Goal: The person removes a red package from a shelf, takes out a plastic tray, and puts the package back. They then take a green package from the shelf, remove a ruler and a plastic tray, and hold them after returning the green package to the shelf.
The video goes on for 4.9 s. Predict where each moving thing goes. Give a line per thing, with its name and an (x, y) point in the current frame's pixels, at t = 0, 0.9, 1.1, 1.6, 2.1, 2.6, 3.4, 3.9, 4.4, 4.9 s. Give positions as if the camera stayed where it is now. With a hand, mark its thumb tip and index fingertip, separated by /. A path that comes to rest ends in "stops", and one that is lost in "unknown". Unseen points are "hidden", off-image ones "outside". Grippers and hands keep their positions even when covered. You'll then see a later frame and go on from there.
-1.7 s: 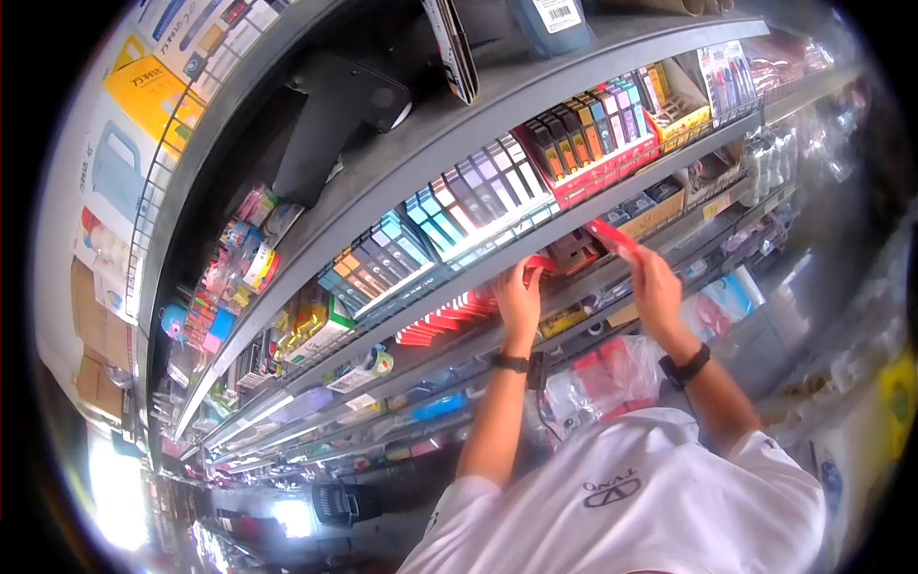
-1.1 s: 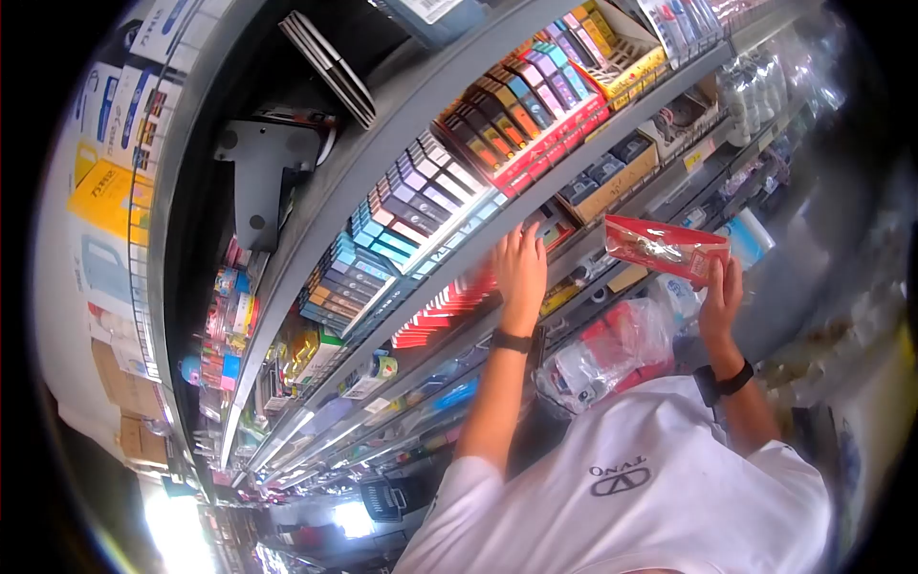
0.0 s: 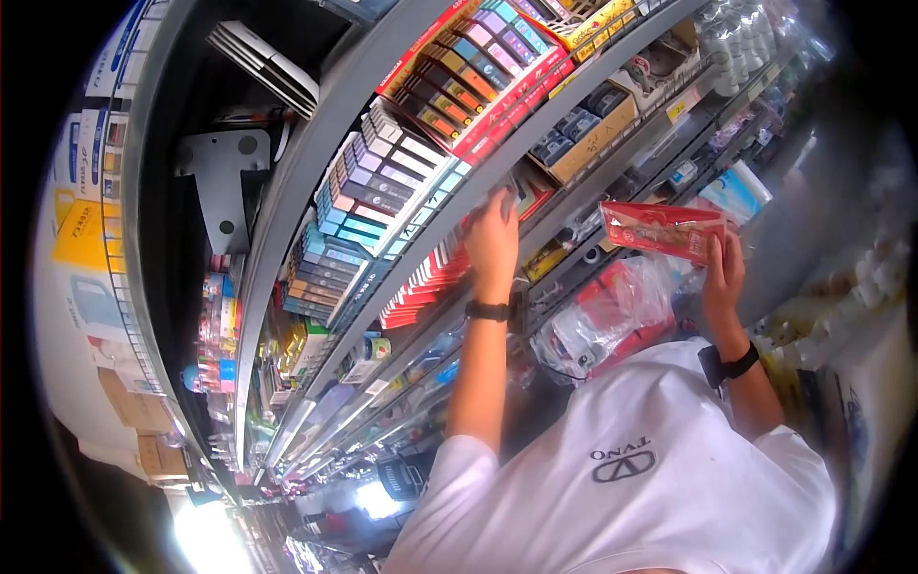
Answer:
red ruler-set package: (664, 231) (623, 245) (595, 267) (539, 310) (520, 312) (532, 311) (552, 287) (544, 290) (548, 288) (552, 284)
left hand: (514, 207)/(501, 191) (524, 250)/(516, 233) (539, 281)/(527, 258) (488, 320)/(485, 313) (536, 328)/(538, 317) (543, 333)/(542, 318) (560, 326)/(530, 277) (550, 321)/(518, 277) (542, 313)/(520, 274) (553, 310)/(525, 278)
right hand: (715, 239)/(707, 232) (686, 241)/(677, 232) (650, 273)/(641, 254) (597, 306)/(591, 268) (568, 318)/(565, 294) (581, 301)/(579, 284) (578, 325)/(575, 302) (568, 326)/(575, 289) (580, 304)/(569, 272) (588, 302)/(591, 287)

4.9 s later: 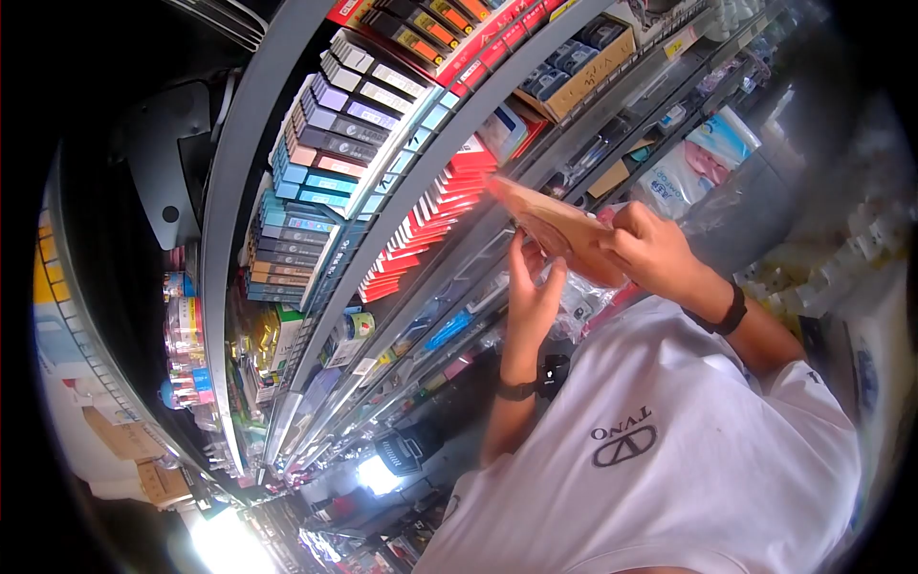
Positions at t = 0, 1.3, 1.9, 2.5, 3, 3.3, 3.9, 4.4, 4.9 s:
red ruler-set package: (559, 232) (565, 235) (528, 245) (565, 215) (568, 231) (563, 234) (542, 244) (537, 255) (555, 258)
clear plastic ruler set: hidden (620, 236) (620, 196) (607, 201) (602, 205) (594, 207) (619, 197) (636, 194) (617, 214)
left hand: (560, 262)/(524, 228) (546, 257)/(548, 253) (518, 260)/(504, 234) (594, 262)/(576, 236) (582, 259)/(570, 245) (576, 256)/(564, 253) (531, 254)/(530, 251) (511, 256)/(519, 254) (541, 256)/(546, 257)
right hand: (604, 250)/(608, 233) (628, 239)/(620, 220) (642, 209)/(633, 191) (604, 233)/(612, 203) (606, 234)/(608, 208) (603, 238)/(606, 210) (628, 204)/(628, 184) (644, 197)/(644, 180) (623, 230)/(620, 201)

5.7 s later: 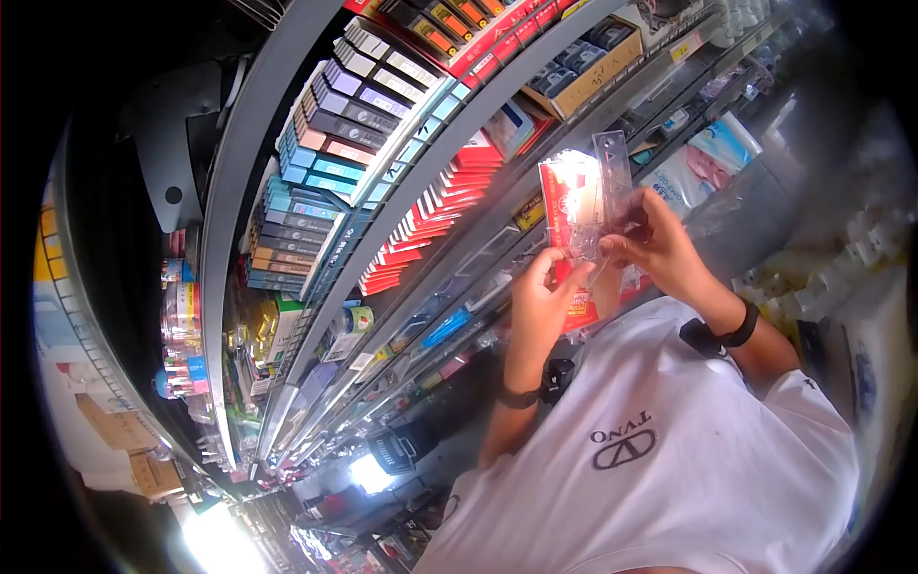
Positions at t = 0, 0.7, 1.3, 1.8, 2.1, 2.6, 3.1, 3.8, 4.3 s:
red ruler-set package: (577, 237) (535, 255) (566, 260) (577, 253) (580, 254) (529, 243) (526, 243) (566, 242) (577, 241)
clear plastic ruler set: (611, 212) (637, 204) (584, 212) (579, 211) (578, 214) (640, 196) (630, 193) (579, 251) (592, 245)
left hand: (580, 262)/(574, 258) (519, 258)/(526, 265) (559, 265)/(557, 267) (575, 265)/(570, 262) (575, 267)/(572, 263) (505, 258)/(512, 251) (504, 258)/(514, 255) (552, 261)/(554, 247) (569, 256)/(571, 245)
right hand: (609, 239)/(620, 214) (632, 205)/(639, 196) (596, 250)/(614, 221) (591, 253)/(613, 214) (591, 253)/(614, 212) (656, 188)/(638, 185) (645, 190)/(630, 188) (590, 258)/(590, 243) (592, 268)/(583, 226)

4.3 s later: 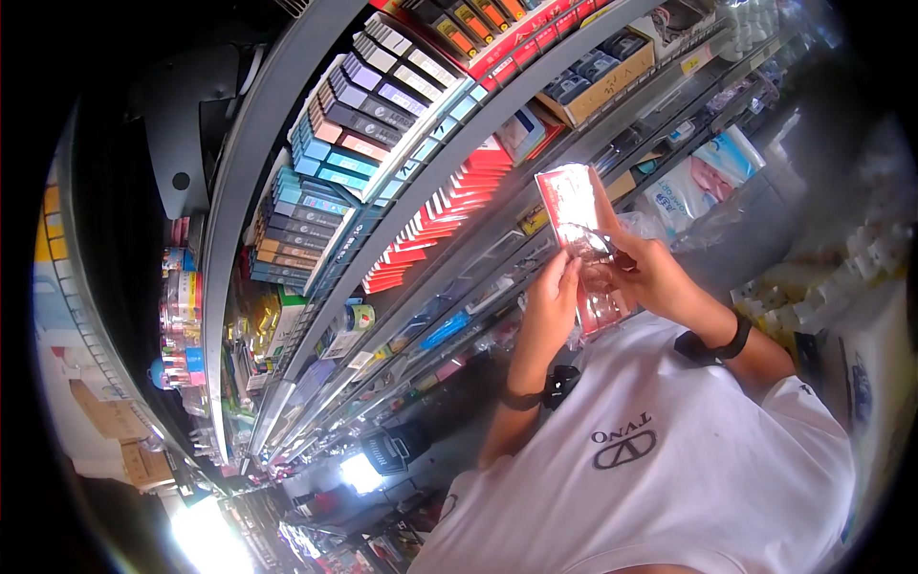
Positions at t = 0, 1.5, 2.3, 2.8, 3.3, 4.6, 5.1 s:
red ruler-set package: (585, 247) (580, 244) (537, 253) (542, 252) (537, 251) (565, 247) (558, 237)
clear plastic ruler set: (600, 251) (591, 238) (690, 214) (672, 238) (657, 231) (593, 232) (601, 214)
left hand: (577, 261)/(579, 251) (572, 258)/(568, 246) (527, 264)/(526, 249) (533, 264)/(531, 250) (540, 269)/(524, 260) (563, 269)/(533, 229) (555, 261)/(521, 228)
right hand: (599, 274)/(592, 232) (602, 247)/(594, 220) (703, 213)/(681, 188) (681, 251)/(686, 228) (667, 256)/(676, 243) (595, 236)/(593, 224) (597, 228)/(605, 207)

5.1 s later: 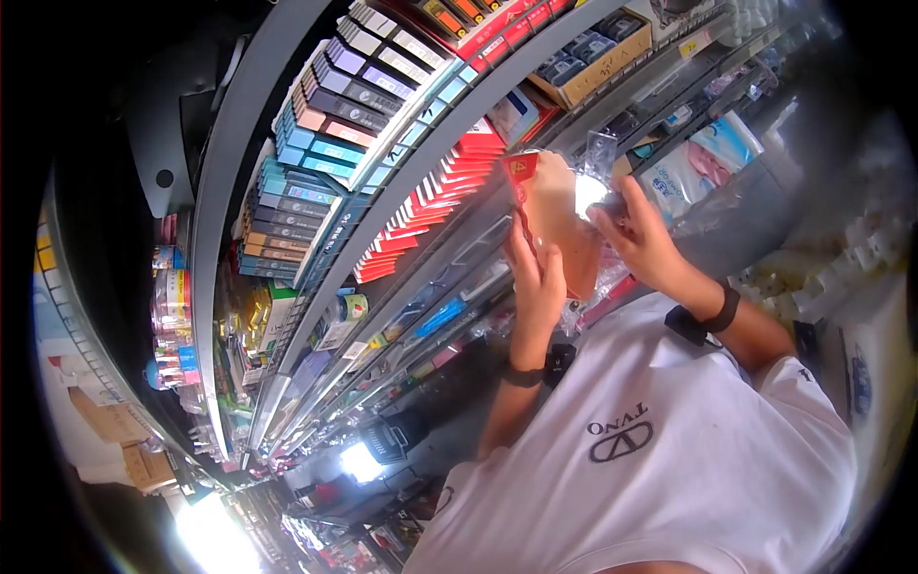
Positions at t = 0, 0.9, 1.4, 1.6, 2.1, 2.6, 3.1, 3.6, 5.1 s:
clear plastic ruler set: (598, 198) (580, 200) (580, 201) (580, 201) (577, 201) (580, 204) hidden hidden hidden
left hand: (550, 247)/(514, 214) (563, 238)/(514, 207) (568, 234)/(512, 204) (560, 233)/(509, 209) (568, 223)/(507, 195) (576, 230)/(517, 196) (576, 228)/(517, 199) (504, 214)/(516, 208) (548, 235)/(552, 217)
right hand: (594, 213)/(602, 191) (583, 229)/(585, 190) (579, 230)/(581, 192) (583, 231)/(582, 192) (581, 251)/(576, 226) (587, 246)/(584, 214) (586, 244)/(588, 223) (587, 242)/(580, 224) (591, 237)/(584, 214)

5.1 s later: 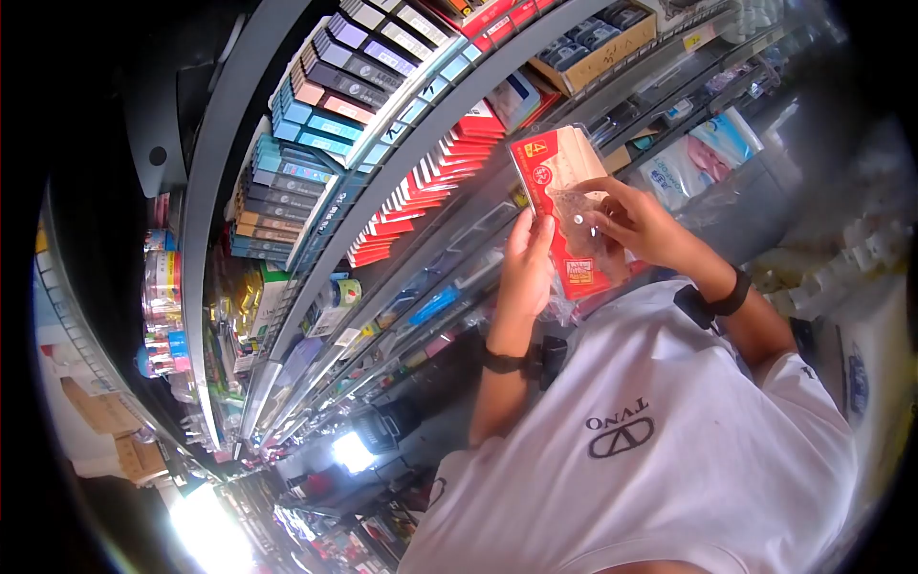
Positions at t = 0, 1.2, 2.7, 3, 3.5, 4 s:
red ruler-set package: (571, 212) (581, 213) (585, 229) (616, 254) (639, 272) (636, 242)
left hand: (547, 219)/(552, 202) (562, 227)/(566, 204) (578, 274)/(552, 244) (589, 287)/(574, 259) (604, 306)/(601, 266) (615, 291)/(608, 249)
right hand: (593, 221)/(585, 199) (608, 232)/(580, 199) (609, 285)/(604, 250) (614, 288)/(612, 260) (630, 280)/(633, 267) (624, 254)/(627, 232)

